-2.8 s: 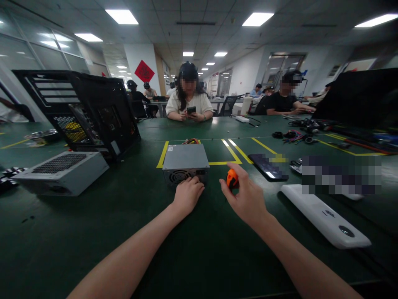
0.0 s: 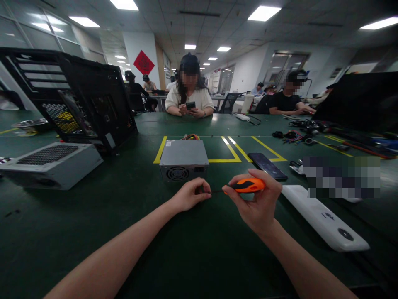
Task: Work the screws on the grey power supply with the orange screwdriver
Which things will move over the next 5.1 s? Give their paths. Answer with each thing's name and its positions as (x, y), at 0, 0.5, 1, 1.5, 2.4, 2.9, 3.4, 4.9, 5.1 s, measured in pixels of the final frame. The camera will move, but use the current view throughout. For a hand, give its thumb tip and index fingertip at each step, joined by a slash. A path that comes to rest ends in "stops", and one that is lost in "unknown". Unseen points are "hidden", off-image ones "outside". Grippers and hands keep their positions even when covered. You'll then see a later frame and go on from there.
orange and black screwdriver: (244, 186) (235, 195) (235, 200) (223, 214) (222, 218) (214, 219) (205, 223) (197, 221) (196, 221)
left hand: (211, 197)/(209, 193) (209, 191)/(206, 187) (207, 188)/(207, 178) (202, 176)/(207, 189) (202, 178)/(202, 187) (202, 180)/(201, 189) (201, 178)/(202, 185) (197, 176)/(204, 181) (198, 176)/(204, 181)
right hand: (227, 190)/(249, 172) (226, 195)/(230, 189) (226, 201)/(234, 202) (217, 212)/(221, 219) (217, 217)/(220, 228) (210, 223)/(210, 227) (200, 233)/(203, 234) (190, 260)/(188, 231) (190, 260)/(188, 231)

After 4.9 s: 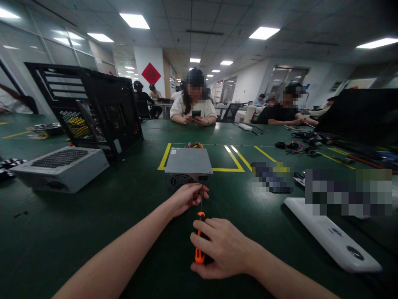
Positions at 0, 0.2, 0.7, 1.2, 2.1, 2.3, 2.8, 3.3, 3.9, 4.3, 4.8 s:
orange and black screwdriver: (201, 231) (200, 231) (208, 221) (207, 221) (209, 220) (210, 220) (211, 217) (226, 214) (227, 213) (227, 212) (227, 206)
left hand: (202, 185)/(208, 190) (202, 185)/(208, 191) (203, 184)/(210, 188) (203, 184)/(209, 186) (203, 183)/(210, 182) (204, 183)/(210, 181) (204, 184)/(210, 182) (191, 166)/(194, 171) (196, 186)/(202, 177) (198, 191)/(206, 180) (198, 191)/(205, 180)
right hand: (194, 272)/(192, 242) (194, 272)/(192, 241) (200, 251)/(199, 229) (201, 252)/(199, 230) (204, 248)/(200, 229) (204, 249)/(201, 230) (207, 244)/(202, 226) (222, 222)/(220, 212) (218, 221)/(220, 218) (218, 222)/(220, 214) (221, 210)/(228, 199)

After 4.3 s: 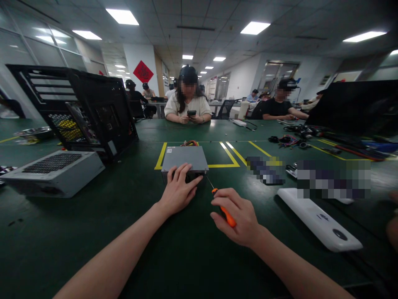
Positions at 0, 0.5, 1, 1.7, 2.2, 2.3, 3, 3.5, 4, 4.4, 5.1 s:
orange and black screwdriver: (222, 205) (222, 199) (221, 195) (218, 200) (218, 200) stops
right hand: (213, 215)/(216, 208) (217, 203)/(223, 193) (220, 199)/(220, 189) (216, 205)/(217, 199) (219, 206)/(217, 200) (218, 207)/(216, 202) (218, 207)/(217, 202) (216, 206)/(216, 200) (218, 205)/(219, 195) (218, 205)/(220, 196) (215, 206)/(215, 201)

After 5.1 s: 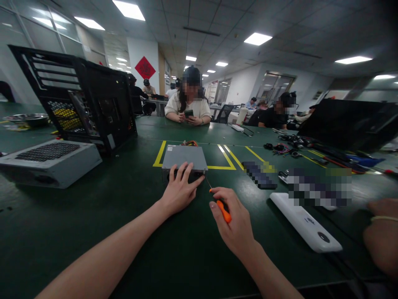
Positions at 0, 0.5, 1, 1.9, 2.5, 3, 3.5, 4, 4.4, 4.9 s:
right hand: (214, 204)/(215, 199) (216, 204)/(217, 198) (210, 208)/(209, 204) (212, 207)/(213, 202) (212, 207)/(212, 204) (212, 206)/(214, 205) (212, 206)/(212, 203) (210, 206)/(212, 206) (211, 206)/(212, 205) (210, 208)/(209, 207)

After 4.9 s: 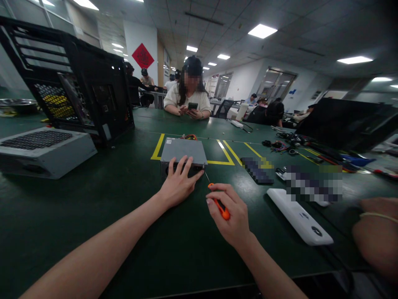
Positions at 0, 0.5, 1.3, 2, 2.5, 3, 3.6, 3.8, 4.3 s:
right hand: (210, 202)/(210, 201) (212, 200)/(215, 197) (210, 203)/(211, 201) (211, 202)/(212, 202) (210, 203)/(211, 201) (212, 201)/(214, 197) (212, 202)/(212, 200) (211, 202)/(212, 201) (214, 199)/(216, 194)

